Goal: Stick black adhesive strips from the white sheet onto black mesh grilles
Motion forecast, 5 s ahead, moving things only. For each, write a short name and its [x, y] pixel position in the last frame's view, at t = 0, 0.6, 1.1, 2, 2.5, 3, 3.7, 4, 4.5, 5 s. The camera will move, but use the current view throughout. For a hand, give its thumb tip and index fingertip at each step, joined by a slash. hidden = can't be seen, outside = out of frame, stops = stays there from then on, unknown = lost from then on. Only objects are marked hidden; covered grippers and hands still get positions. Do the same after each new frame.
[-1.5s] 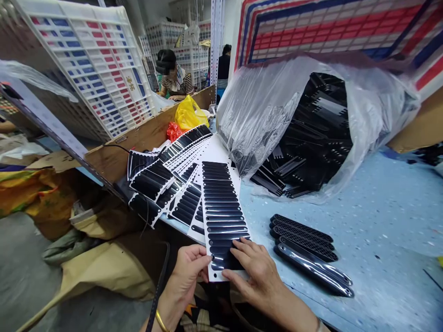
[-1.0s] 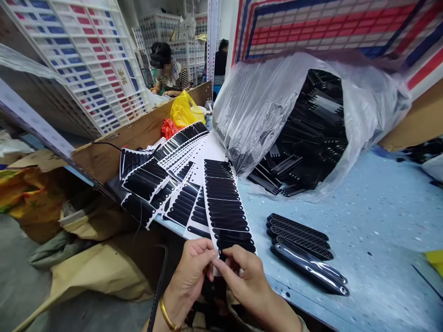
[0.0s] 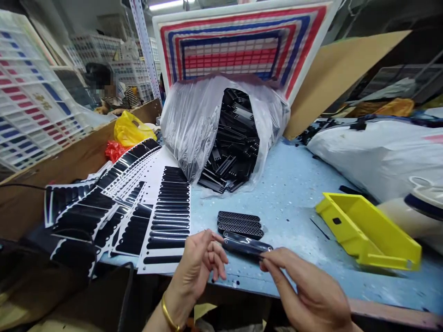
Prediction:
black adhesive strip: [242, 244] [267, 273] [263, 262] [254, 226] [238, 235] stops
black mesh grille: [240, 230] [240, 230] [240, 230] [240, 230] [238, 236] [238, 242] [238, 242] hidden hidden hidden
left hand: [215, 229]/[222, 242] [254, 255]/[249, 256] [248, 263]/[239, 246] [217, 232]/[217, 228] [220, 239]/[224, 233] [220, 237]/[224, 233] [220, 238]/[224, 231] [219, 236]/[223, 231] [221, 227]/[221, 239] [221, 229]/[223, 238]
right hand: [272, 261]/[261, 265] [275, 290]/[266, 275] [287, 279]/[274, 266] [267, 235]/[261, 231] [261, 239]/[253, 235] [256, 238]/[249, 236] [255, 240]/[252, 246] [255, 240]/[253, 248] [255, 240]/[250, 244] [255, 241]/[252, 248]

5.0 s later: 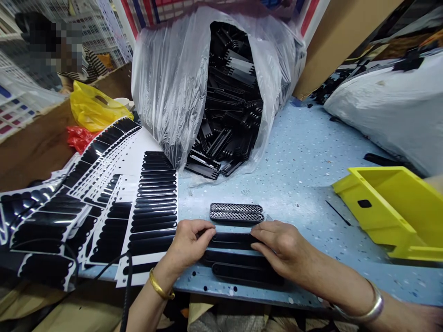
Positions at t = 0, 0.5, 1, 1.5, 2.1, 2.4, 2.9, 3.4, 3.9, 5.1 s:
black adhesive strip: [233, 240] [233, 241] [235, 240] [236, 241] [236, 241] [236, 242] [246, 243] [253, 245] [230, 237] [229, 239]
thin black stick tool: [338, 212] [338, 212] [338, 212] [338, 212] [338, 212] [338, 212] [338, 212] [338, 212] [329, 232] [294, 255]
left hand: [213, 228]/[216, 235] [212, 232]/[218, 238] [213, 232]/[219, 235] [213, 233]/[219, 235] [215, 233]/[220, 236] [214, 233]/[220, 236] [247, 250]/[251, 242] [248, 249]/[250, 249] [247, 246]/[247, 249] [247, 248]/[245, 252]
right hand: [256, 239]/[253, 247] [255, 241]/[250, 244] [257, 243]/[248, 236] [266, 246]/[249, 236] [266, 245]/[249, 236] [261, 245]/[251, 243] [260, 249]/[250, 239] [332, 222]/[321, 215] [315, 227]/[309, 220] [297, 253]/[279, 248]

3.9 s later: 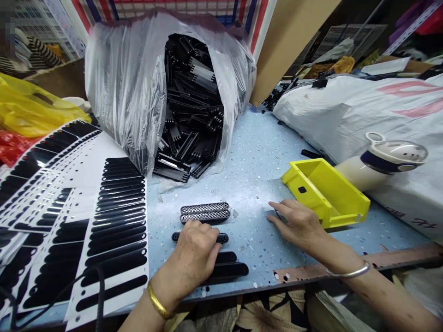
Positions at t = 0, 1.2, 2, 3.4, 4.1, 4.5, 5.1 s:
thin black stick tool: [280, 216] [253, 242] [230, 240] [226, 241] stops
right hand: [271, 213]/[266, 208] [255, 240]/[242, 238] [238, 239]/[232, 249] [238, 240]/[228, 247] [237, 240]/[235, 257] [238, 239]/[235, 254] [235, 243]/[235, 258]

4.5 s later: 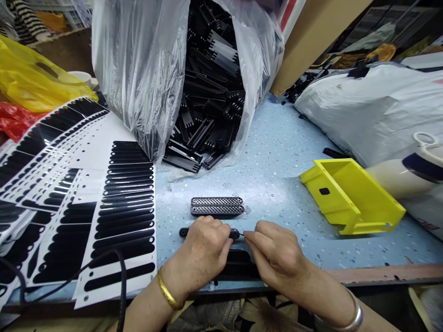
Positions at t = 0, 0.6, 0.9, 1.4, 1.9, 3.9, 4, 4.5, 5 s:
black adhesive strip: [209, 233] [209, 234] [209, 233] [210, 235] [209, 234] [210, 229] [212, 233] [218, 240] [211, 235]
thin black stick tool: [242, 235] [240, 235] hidden hidden hidden [306, 212] stops
left hand: [227, 238]/[226, 243] [227, 237]/[227, 241] [227, 237]/[227, 241] [228, 242]/[224, 247] [227, 238]/[222, 249] [233, 238]/[227, 237] [231, 238]/[228, 238] [215, 237]/[221, 233] [189, 224]/[192, 230]
right hand: [254, 237]/[250, 253] [250, 241]/[248, 257] [250, 240]/[246, 254] [252, 236]/[248, 250] [252, 243]/[241, 248] unknown

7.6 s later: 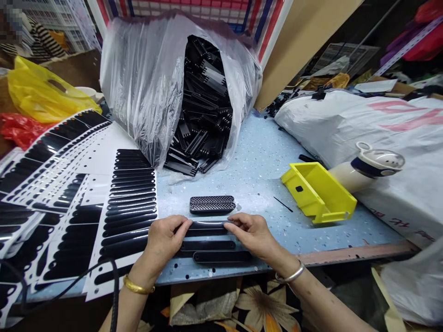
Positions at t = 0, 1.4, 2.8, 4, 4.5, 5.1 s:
white sheet of black adhesive strips: [129, 217] [129, 217] [134, 211] [131, 225] [139, 224] [131, 216]
black adhesive strip: [208, 227] [209, 233] [216, 224] stops
black adhesive strip: [126, 253] [126, 253] [133, 246] [138, 269] [140, 247] [222, 224]
left hand: [189, 220]/[191, 226] [192, 223]/[192, 230] [88, 286]/[92, 296] [114, 294]/[126, 290] [120, 269]/[134, 258] [161, 223]/[169, 218]
right hand: [227, 222]/[228, 224] [224, 221]/[231, 232] [158, 287]/[148, 275] [121, 306]/[128, 285] [128, 244]/[146, 256] [262, 236]/[241, 225]

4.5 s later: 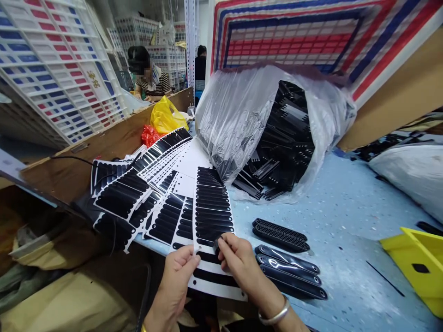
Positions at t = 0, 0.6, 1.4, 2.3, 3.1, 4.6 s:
white sheet of black adhesive strips: [214, 226] [205, 216] stops
black adhesive strip: [217, 245] [328, 260] [292, 246] [284, 244] [278, 243] [278, 246]
left hand: [206, 255]/[211, 252] [255, 233]/[248, 232] [294, 233]/[274, 229] [262, 239]/[262, 236] [263, 241]/[263, 234] [266, 240]/[263, 236]
right hand: [217, 238]/[222, 256] [399, 292]/[359, 270] [306, 253]/[298, 250] [310, 256]/[301, 253] [300, 254]/[292, 253] [300, 256]/[295, 258]

